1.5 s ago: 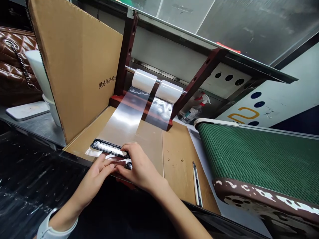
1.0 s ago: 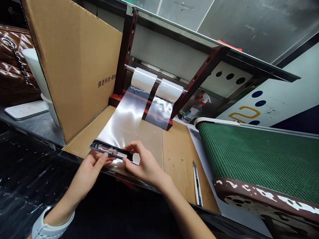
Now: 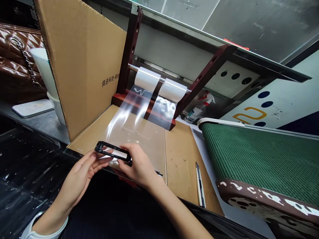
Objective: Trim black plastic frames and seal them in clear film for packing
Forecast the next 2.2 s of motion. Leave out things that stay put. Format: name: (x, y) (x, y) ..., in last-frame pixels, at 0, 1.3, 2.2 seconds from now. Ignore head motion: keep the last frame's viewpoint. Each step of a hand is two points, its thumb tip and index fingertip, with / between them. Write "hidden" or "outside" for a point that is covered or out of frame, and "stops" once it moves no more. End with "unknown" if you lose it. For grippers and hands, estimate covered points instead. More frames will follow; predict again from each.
left hand: (101, 153)/(105, 150) (94, 154)/(100, 150) (105, 152)/(117, 154)

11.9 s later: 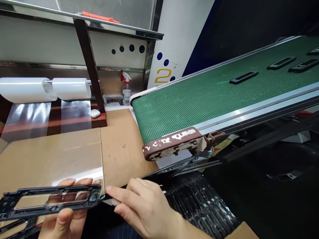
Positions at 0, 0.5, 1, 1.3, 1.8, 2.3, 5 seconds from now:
black plastic frame: (51, 201) (52, 185) (45, 196) (42, 201) (40, 199) (25, 217) outside
silver utility knife: (125, 201) (126, 202) (133, 190) (132, 192) (126, 191) (133, 157) (132, 158)
left hand: (65, 202)/(66, 181) (46, 189)/(69, 168) (62, 201)/(72, 175) (59, 205)/(68, 180) (53, 208)/(65, 181) (59, 200)/(57, 182) unknown
right hand: (117, 208)/(108, 188) (101, 221)/(110, 208) (113, 203)/(115, 188) (112, 205)/(115, 191) (108, 208)/(111, 191) (112, 167)/(110, 166) (88, 221)/(84, 208)

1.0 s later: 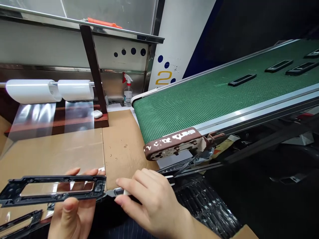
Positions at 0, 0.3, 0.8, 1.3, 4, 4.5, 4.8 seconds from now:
black plastic frame: (54, 189) (51, 194) (49, 192) (35, 209) outside (85, 172) (82, 174)
silver utility knife: (135, 188) (134, 189) (128, 188) (134, 157) stops
left hand: (70, 193)/(77, 172) (67, 198)/(73, 176) (62, 200)/(71, 177) (66, 194)/(63, 178) unknown
right hand: (117, 198)/(118, 185) (116, 199)/(118, 187) (113, 202)/(114, 187) (114, 166)/(112, 164) (92, 215)/(88, 203) (102, 171)/(99, 164) (98, 174)/(95, 166)

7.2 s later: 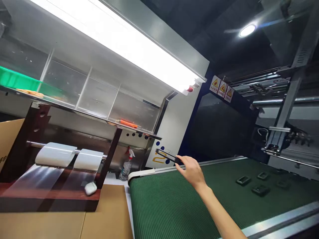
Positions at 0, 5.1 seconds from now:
right hand: (179, 164)/(179, 159) outside

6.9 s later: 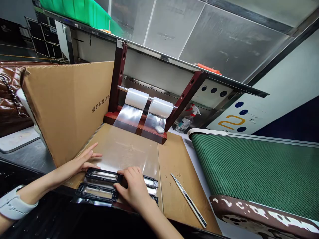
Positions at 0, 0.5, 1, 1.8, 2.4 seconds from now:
black plastic frame: (104, 175) (110, 178) stops
silver utility knife: (188, 200) (183, 190) (177, 193) (160, 191) (181, 203)
right hand: (114, 184)/(116, 173) (185, 188)/(184, 182) (174, 195)/(168, 185) (153, 191)/(146, 185) (181, 205)/(172, 194)

